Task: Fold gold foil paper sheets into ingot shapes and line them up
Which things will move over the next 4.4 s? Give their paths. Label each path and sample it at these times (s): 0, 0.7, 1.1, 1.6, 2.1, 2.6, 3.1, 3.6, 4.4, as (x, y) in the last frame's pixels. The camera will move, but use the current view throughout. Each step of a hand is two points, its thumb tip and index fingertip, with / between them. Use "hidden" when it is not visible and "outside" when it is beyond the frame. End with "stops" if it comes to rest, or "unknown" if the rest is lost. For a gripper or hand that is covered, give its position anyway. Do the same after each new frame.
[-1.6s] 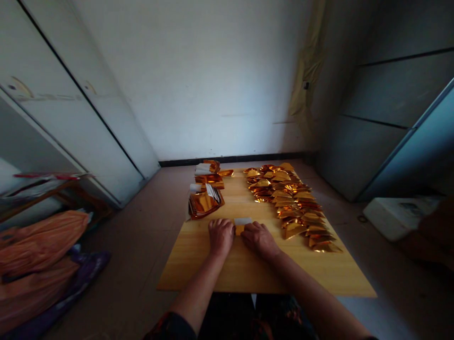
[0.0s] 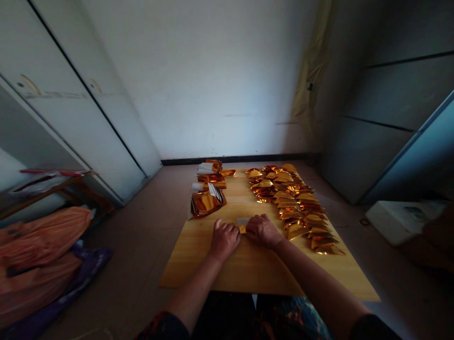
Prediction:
right hand: (248, 232)/(250, 233) (250, 234)/(251, 239) (252, 234)/(250, 235) (249, 231)/(250, 232) (252, 230)/(251, 233) (251, 236)/(249, 234) (254, 239)/(247, 229) (251, 241)/(244, 231) (251, 236)/(249, 234)

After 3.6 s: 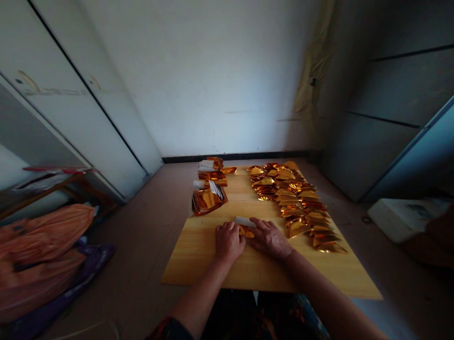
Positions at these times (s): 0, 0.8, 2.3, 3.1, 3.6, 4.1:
left hand: (240, 235)/(239, 232) (241, 234)/(240, 233) (242, 240)/(246, 229) (241, 241)/(247, 227) (243, 241)/(247, 231) (243, 240)/(247, 231)
right hand: (252, 238)/(245, 228) (252, 233)/(249, 232) (253, 224)/(252, 225) (250, 224)/(252, 223) (254, 222)/(252, 223) (255, 222)/(251, 221)

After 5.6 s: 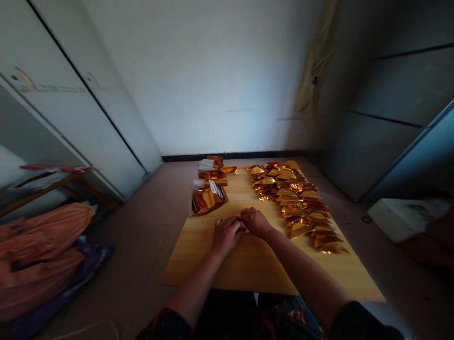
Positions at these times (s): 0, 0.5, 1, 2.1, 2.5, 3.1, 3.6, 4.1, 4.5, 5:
right hand: (243, 221)/(238, 221) (258, 221)/(251, 218) (250, 227)/(253, 225) (256, 230)/(248, 228) (254, 229)/(247, 226) (250, 224)/(249, 220) (254, 229)/(246, 230) (249, 229)/(246, 229) (248, 229)/(246, 228) (248, 229)/(246, 225)

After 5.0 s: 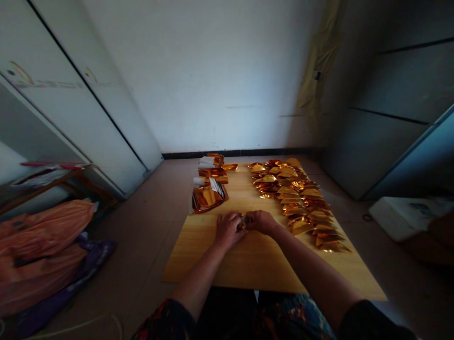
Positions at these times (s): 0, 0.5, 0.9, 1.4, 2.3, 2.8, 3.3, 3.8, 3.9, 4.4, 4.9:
left hand: (245, 231)/(241, 228) (245, 231)/(241, 230) (245, 229)/(244, 222) (241, 229)/(244, 224) (243, 226)/(245, 222) (243, 223)/(244, 221) (239, 218)/(243, 213) stops
right hand: (249, 227)/(247, 223) (253, 222)/(250, 219) (252, 223)/(247, 221) (246, 233)/(243, 231) (253, 229)/(253, 229) (255, 223)/(254, 226) (258, 219)/(257, 220) stops

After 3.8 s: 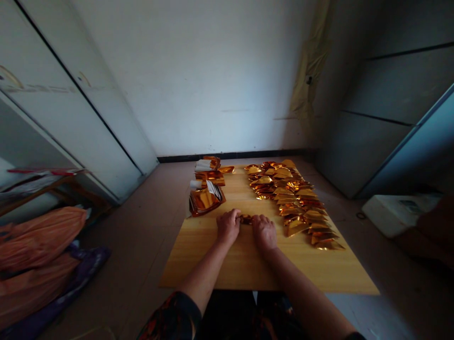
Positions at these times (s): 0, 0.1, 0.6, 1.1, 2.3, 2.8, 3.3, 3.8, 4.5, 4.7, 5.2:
left hand: (237, 219)/(240, 214) (238, 219)/(240, 213) (238, 217)/(240, 213) (237, 217)/(240, 213) (237, 219)/(242, 218) (238, 220)/(243, 222) (235, 227)/(242, 224) (231, 228)/(237, 229) stops
right hand: (256, 221)/(254, 223) (256, 221)/(254, 223) (257, 220)/(255, 222) (257, 220)/(255, 221) (256, 222)/(255, 222) (254, 222)/(252, 223) (248, 217)/(247, 217) (241, 221)/(247, 214) (242, 217)/(248, 216) (246, 216)/(249, 213) (239, 222)/(249, 212)

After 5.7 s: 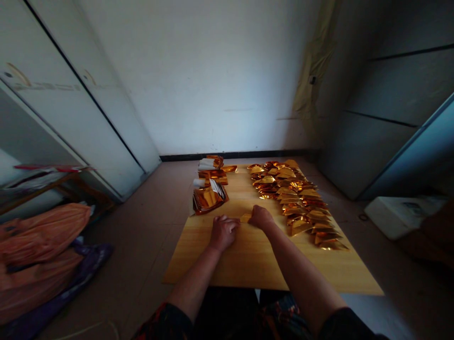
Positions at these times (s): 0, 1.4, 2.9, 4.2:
left hand: (233, 227)/(241, 227) (246, 221)/(246, 219) (247, 218)/(235, 200) (241, 217)/(239, 207)
right hand: (250, 221)/(252, 214) (258, 220)/(258, 224) (255, 215)/(255, 220) (257, 214)/(255, 217)

